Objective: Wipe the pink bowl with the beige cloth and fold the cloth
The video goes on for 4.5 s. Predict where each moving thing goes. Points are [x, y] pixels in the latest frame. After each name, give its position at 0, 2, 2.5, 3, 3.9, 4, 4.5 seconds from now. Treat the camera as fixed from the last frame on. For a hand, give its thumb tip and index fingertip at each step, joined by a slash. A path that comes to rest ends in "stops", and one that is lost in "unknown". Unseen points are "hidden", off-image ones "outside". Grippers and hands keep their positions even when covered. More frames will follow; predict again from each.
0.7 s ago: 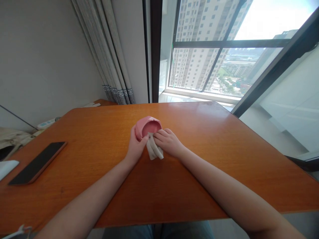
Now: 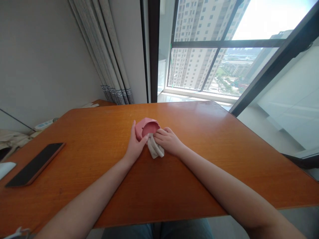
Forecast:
beige cloth: [155, 146] [149, 147] [157, 151] [146, 148] [149, 147] [154, 146] [152, 148]
left hand: [147, 136]/[135, 121] [140, 131]/[136, 127] [140, 128]/[143, 125] [137, 127]/[148, 130] [142, 130]/[143, 126] [148, 134]/[142, 125] [139, 129]/[140, 130]
right hand: [154, 141]/[154, 140] [151, 143]/[146, 137] [155, 142]/[156, 143] [149, 144]/[146, 142] [152, 140]/[151, 140] [156, 138]/[156, 140] [154, 142]/[151, 141]

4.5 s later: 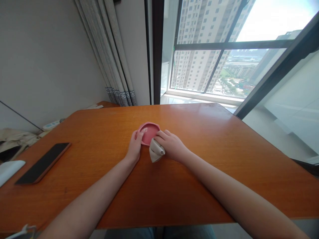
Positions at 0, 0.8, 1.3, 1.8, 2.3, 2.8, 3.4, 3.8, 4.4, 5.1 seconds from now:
pink bowl: [149, 133] [152, 134] [149, 130] [150, 134] [152, 132] [150, 131] [148, 135] [152, 140] [144, 134] [158, 139]
beige cloth: [156, 150] [162, 148] [153, 149] [159, 150] [163, 149] [150, 150] [154, 154] [174, 130] [162, 137] [174, 129]
left hand: [143, 131]/[144, 132] [147, 130]/[150, 129] [146, 130]/[151, 131] [144, 129]/[149, 128] [147, 130]/[150, 125] [145, 129]/[150, 129] [141, 129]/[144, 128] [146, 131]/[149, 130] [139, 129]/[142, 127] [151, 133]/[158, 129]
right hand: [158, 144]/[155, 142] [161, 141]/[161, 142] [154, 144]/[150, 139] [159, 142]/[157, 141] [161, 141]/[161, 142] [153, 145]/[151, 142] [154, 150]/[147, 146] [167, 130]/[163, 121] [156, 143]/[158, 124] [166, 133]/[163, 126]

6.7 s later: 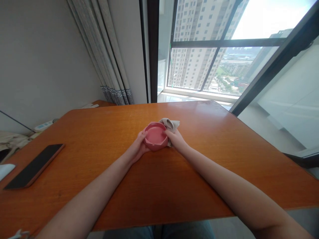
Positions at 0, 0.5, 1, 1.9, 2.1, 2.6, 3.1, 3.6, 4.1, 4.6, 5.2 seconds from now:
pink bowl: [156, 136] [149, 134] [148, 133] [148, 130] [155, 134] [152, 138] [150, 133] [149, 132] [147, 134] stops
beige cloth: [170, 125] [166, 131] [168, 131] [171, 127] [171, 126] [167, 130] [167, 134] [165, 135] [164, 137] [163, 143] [163, 142]
left hand: [149, 133]/[153, 129] [144, 130]/[150, 126] [139, 129]/[146, 125] [144, 129]/[148, 124] [145, 130]/[154, 128] [144, 130]/[149, 128] [148, 133]/[147, 127] [143, 129]/[149, 125] [139, 127]/[145, 125] [142, 131]/[143, 130] [141, 130]/[141, 128]

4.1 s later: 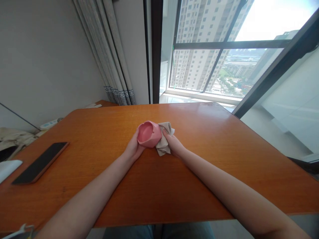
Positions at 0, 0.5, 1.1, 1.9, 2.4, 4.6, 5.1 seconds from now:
pink bowl: [149, 134] [150, 136] [150, 135] [147, 137] [146, 136] hidden [202, 122]
beige cloth: [165, 137] [164, 144] [165, 142] [163, 143] [163, 143] [166, 137] [166, 137]
left hand: [141, 128]/[146, 126] [144, 132]/[145, 130] [143, 131]/[143, 128] [139, 130]/[140, 128] [139, 131]/[141, 130] [160, 152]/[165, 145] [159, 151]/[162, 147]

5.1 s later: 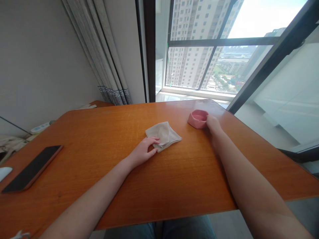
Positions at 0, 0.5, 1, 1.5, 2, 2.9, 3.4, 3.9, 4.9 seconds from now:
beige cloth: [163, 135] [163, 137] [162, 138] [161, 137] [152, 137] [152, 136] [151, 136] [148, 137] [150, 135]
left hand: [157, 150]/[160, 146] [158, 150]/[155, 148] [154, 149]/[154, 142] [155, 146]/[157, 142] [141, 130]/[149, 129] [135, 138]/[135, 127] [129, 134]/[131, 127] [126, 126]/[127, 129] [134, 143]/[129, 131]
right hand: [206, 115]/[202, 117] [210, 111]/[214, 109] [168, 130]/[168, 124] [167, 128]/[168, 130] [165, 119]/[154, 124] unknown

